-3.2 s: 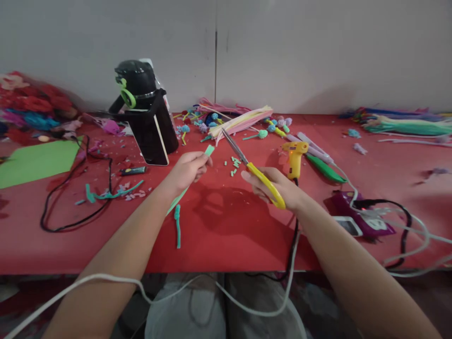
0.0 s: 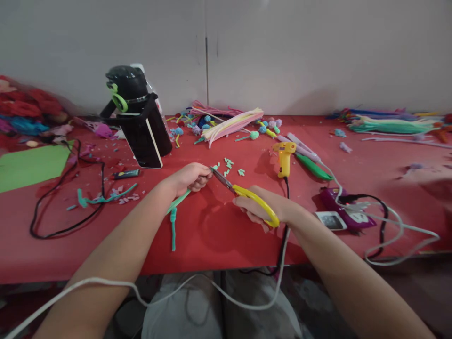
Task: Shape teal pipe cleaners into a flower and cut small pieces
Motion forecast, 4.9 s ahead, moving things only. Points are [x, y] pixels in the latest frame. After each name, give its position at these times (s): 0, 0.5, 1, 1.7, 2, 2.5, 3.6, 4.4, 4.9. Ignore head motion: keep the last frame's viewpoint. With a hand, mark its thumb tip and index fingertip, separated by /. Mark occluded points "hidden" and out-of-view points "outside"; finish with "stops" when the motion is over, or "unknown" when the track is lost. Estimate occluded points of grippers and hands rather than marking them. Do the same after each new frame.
yellow-handled scissors: [240, 190] [239, 191] [239, 191] [239, 191] [241, 190] [239, 191] [241, 156] [236, 156] [227, 180]
bunch of light teal pipe cleaners: [213, 169] [212, 169] [212, 169] [212, 169] [213, 169] [212, 169] [208, 174] [207, 166] [189, 149]
left hand: [212, 175]/[207, 178] [212, 174]/[206, 177] [211, 173]/[206, 177] [211, 173]/[206, 177] [212, 174]/[206, 178] [212, 175]/[206, 178] [211, 177]/[211, 187] [206, 168]/[203, 179] [187, 153]/[188, 163]
right hand: [241, 216]/[253, 216] [237, 214]/[252, 217] [235, 214]/[249, 217] [232, 210]/[247, 216] [229, 196]/[244, 216] [229, 206]/[244, 217] [221, 173]/[239, 186] [219, 166]/[237, 179] [217, 188]/[239, 195]

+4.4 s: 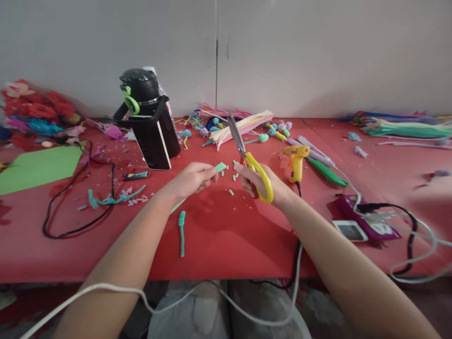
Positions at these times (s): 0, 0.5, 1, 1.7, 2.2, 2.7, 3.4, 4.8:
yellow-handled scissors: [249, 159] [239, 184] [237, 186] [248, 196] [247, 196] [248, 193] [248, 196] [244, 185]
bunch of light teal pipe cleaners: [218, 169] [199, 151] [209, 157] [220, 168] [222, 171] [223, 170] [223, 172] [196, 149]
left hand: [216, 170]/[214, 182] [198, 155]/[198, 165] [207, 161]/[207, 172] [218, 172]/[212, 181] [222, 175]/[213, 180] [224, 173]/[216, 179] [225, 176]/[215, 184] [199, 154]/[201, 162]
right hand: [231, 169]/[249, 183] [229, 192]/[251, 200] [226, 194]/[245, 201] [237, 209]/[261, 225] [251, 227]/[263, 224] [251, 221]/[264, 225] [238, 209]/[262, 221] [232, 192]/[252, 196]

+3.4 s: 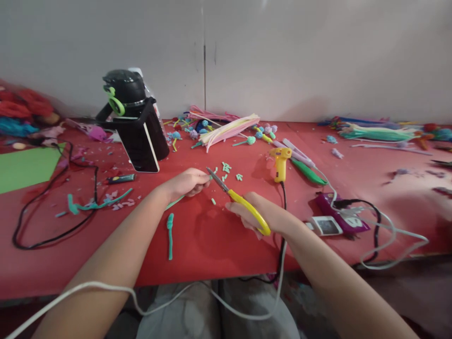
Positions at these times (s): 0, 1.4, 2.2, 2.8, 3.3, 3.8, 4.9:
yellow-handled scissors: [235, 197] [231, 186] [224, 195] [235, 199] [233, 202] [238, 173] [233, 162]
bunch of light teal pipe cleaners: [211, 174] [184, 152] [197, 163] [211, 175] [210, 176] [207, 181] [206, 172]
left hand: [213, 178]/[204, 186] [186, 157]/[189, 165] [198, 170]/[195, 178] [214, 181]/[206, 185] [215, 180]/[205, 185] [213, 185]/[207, 193] [208, 174]/[203, 187]
right hand: [225, 210]/[248, 221] [220, 194]/[239, 197] [211, 199]/[233, 206] [235, 215]/[245, 221] [226, 210]/[245, 221] [222, 184]/[240, 199] [215, 173]/[229, 176]

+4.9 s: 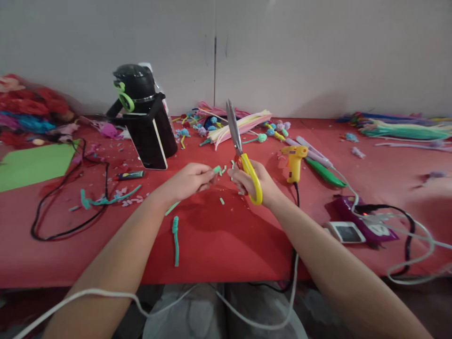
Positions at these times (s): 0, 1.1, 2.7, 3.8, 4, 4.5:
yellow-handled scissors: [244, 160] [229, 190] [240, 193] [231, 175] [237, 170] [240, 184]
bunch of light teal pipe cleaners: [215, 170] [201, 155] [214, 170] [179, 209] [219, 185] [195, 148]
left hand: [218, 172]/[213, 186] [203, 161]/[200, 171] [221, 173]/[212, 179] [221, 195]/[229, 187] [220, 193]/[219, 194] [194, 153]/[196, 160]
right hand: [226, 171]/[240, 175] [218, 197]/[237, 200] [238, 208]/[253, 214] [214, 188]/[227, 183] [218, 183]/[230, 180] [227, 193]/[249, 196]

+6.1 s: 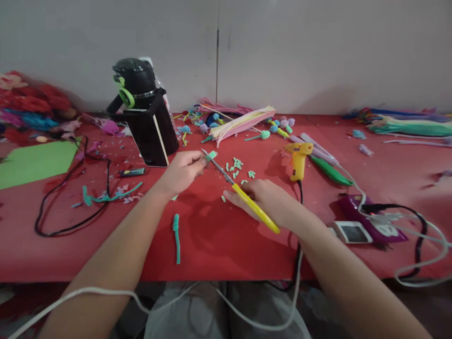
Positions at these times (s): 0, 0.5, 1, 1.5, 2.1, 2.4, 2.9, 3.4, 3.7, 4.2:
yellow-handled scissors: [238, 190] [242, 191] [242, 192] [240, 195] [233, 170] [240, 166] [237, 185] [233, 188] [236, 192] [248, 197]
bunch of light teal pipe cleaners: [210, 156] [215, 168] [214, 168] [209, 170] [180, 204] [219, 177] [192, 144] [205, 152] [210, 156] [220, 169]
left hand: [209, 162]/[203, 171] [215, 174]/[207, 178] [216, 173]/[209, 176] [212, 172]/[207, 178] [222, 185]/[221, 194] [220, 178]/[215, 190] [195, 149]/[195, 159] [205, 158]/[206, 169] [209, 163]/[207, 173] [221, 177]/[216, 182]
right hand: [225, 197]/[248, 208] [234, 198]/[255, 216] [232, 195]/[256, 212] [226, 199]/[254, 211] [213, 180]/[229, 176] [219, 173]/[235, 174] [222, 190]/[244, 199] [218, 192]/[238, 203] [221, 194]/[245, 208] [233, 199]/[259, 216]

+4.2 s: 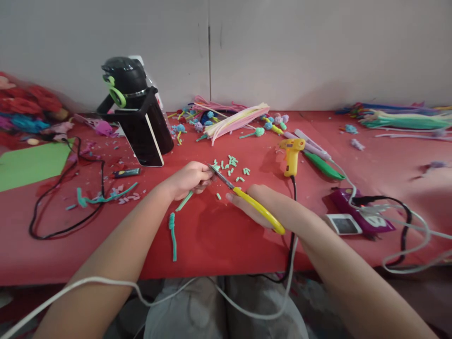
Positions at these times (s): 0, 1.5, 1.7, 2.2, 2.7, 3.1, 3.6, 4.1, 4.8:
yellow-handled scissors: [242, 194] [229, 163] [231, 169] [235, 164] [233, 177] [235, 172] [232, 178] [228, 181] [228, 182]
bunch of light teal pipe cleaners: [214, 168] [177, 202] [172, 206] [214, 178] [183, 144] [189, 144] [180, 137] [197, 146] [197, 147]
left hand: [215, 175]/[210, 180] [216, 184]/[217, 193] [214, 191]/[216, 201] [217, 181]/[213, 192] [187, 148]/[189, 156] [192, 148]/[192, 161] [185, 141]/[187, 154] [197, 153]/[198, 164] [196, 153]/[192, 164]
right hand: [228, 197]/[252, 212] [207, 179]/[223, 176] [213, 187]/[221, 179] [219, 177]/[228, 173] [216, 181]/[238, 184] [217, 175]/[239, 182] [218, 183]/[244, 184] [214, 184]/[241, 186] [213, 187]/[239, 192]

